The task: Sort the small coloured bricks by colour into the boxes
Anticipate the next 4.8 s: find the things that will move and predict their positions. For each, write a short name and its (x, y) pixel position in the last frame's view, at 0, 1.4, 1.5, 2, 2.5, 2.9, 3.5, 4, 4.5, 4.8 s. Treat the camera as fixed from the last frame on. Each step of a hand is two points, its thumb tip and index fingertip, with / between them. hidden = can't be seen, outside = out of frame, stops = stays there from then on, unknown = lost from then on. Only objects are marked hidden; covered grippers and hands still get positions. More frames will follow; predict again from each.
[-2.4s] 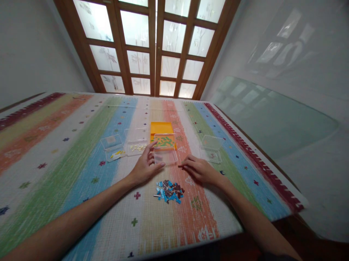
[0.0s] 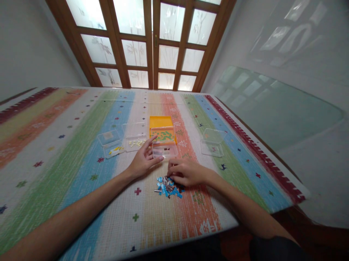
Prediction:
small brown bricks: hidden hidden hidden hidden hidden hidden (164, 177) (170, 158) (172, 155) (173, 155)
right hand: (173, 177)/(168, 181) (169, 182)/(167, 181) (169, 182)/(168, 181) (167, 177)/(166, 178) (166, 175)/(165, 176) (167, 176)/(164, 175) (167, 174)/(166, 178) (173, 160)/(169, 160) (174, 156)/(170, 157) (177, 151)/(172, 153)

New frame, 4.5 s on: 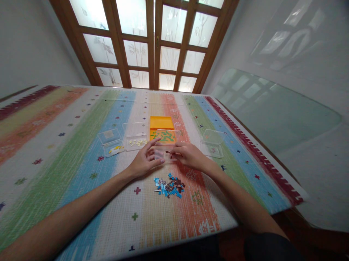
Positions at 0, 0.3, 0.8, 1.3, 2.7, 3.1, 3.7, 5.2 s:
small brown bricks: hidden hidden hidden hidden hidden hidden (163, 177) (158, 149)
right hand: (174, 156)/(170, 157) (177, 151)/(172, 153) (177, 158)/(172, 158) (175, 163)/(169, 162) (163, 180)/(162, 180) (162, 178)/(161, 178) (162, 177)/(163, 177) (161, 153)/(156, 152)

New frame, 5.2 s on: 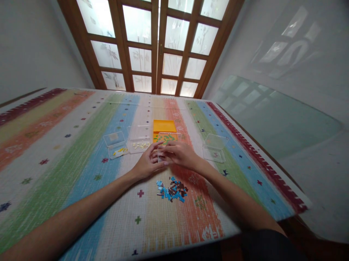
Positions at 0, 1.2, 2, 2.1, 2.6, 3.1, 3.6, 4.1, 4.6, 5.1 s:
small brown bricks: hidden (168, 181) (169, 153) (165, 151) (164, 153) stops
right hand: (164, 156)/(159, 155) (169, 179)/(171, 182) (169, 156)/(167, 156) (166, 154)/(165, 154) (166, 158)/(163, 158) (166, 185)/(162, 187) (166, 184)/(162, 184) (166, 185)/(161, 186) (167, 183)/(165, 182) (165, 183)/(166, 181)

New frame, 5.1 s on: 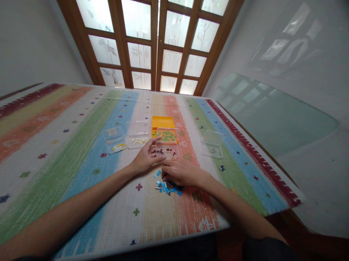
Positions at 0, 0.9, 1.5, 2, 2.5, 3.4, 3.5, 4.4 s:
small brown bricks: (164, 178) (168, 151) (168, 148) (166, 152) (166, 152) hidden hidden hidden
right hand: (164, 178)/(164, 176) (170, 153)/(167, 154) (170, 151)/(168, 153) (174, 178)/(174, 182) (175, 177)/(174, 181) (179, 177)/(177, 179) (178, 178)/(176, 180) (177, 180)/(175, 182)

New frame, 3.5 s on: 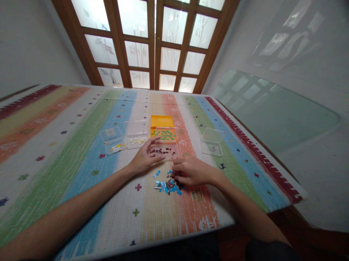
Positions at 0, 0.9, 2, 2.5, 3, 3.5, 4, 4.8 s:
small brown bricks: hidden hidden (175, 173) (173, 174) (170, 174) (169, 174) (169, 175) (164, 147)
right hand: (177, 178)/(176, 179) (177, 179)/(175, 182) (177, 175)/(177, 177) (175, 177)/(175, 179) (173, 175)/(171, 177) (172, 175)/(170, 178) (174, 175)/(172, 178) (165, 149)/(165, 149)

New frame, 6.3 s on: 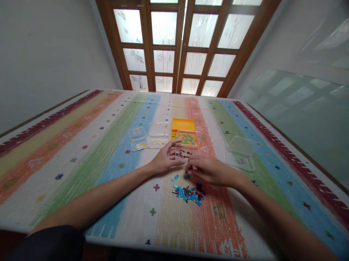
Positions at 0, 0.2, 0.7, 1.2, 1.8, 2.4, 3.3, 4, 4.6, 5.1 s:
small brown bricks: (188, 172) (193, 150) (195, 158) hidden hidden hidden hidden hidden hidden hidden
small brown bricks: hidden hidden hidden hidden (199, 182) (198, 185) (199, 169) (194, 155) stops
right hand: (190, 171)/(188, 175) (195, 152)/(193, 154) (200, 155)/(198, 158) (204, 187)/(195, 186) (205, 186)/(195, 186) (203, 184)/(196, 189) (203, 170)/(198, 171) (196, 155)/(193, 156) (198, 152)/(193, 152) (200, 187)/(197, 188)

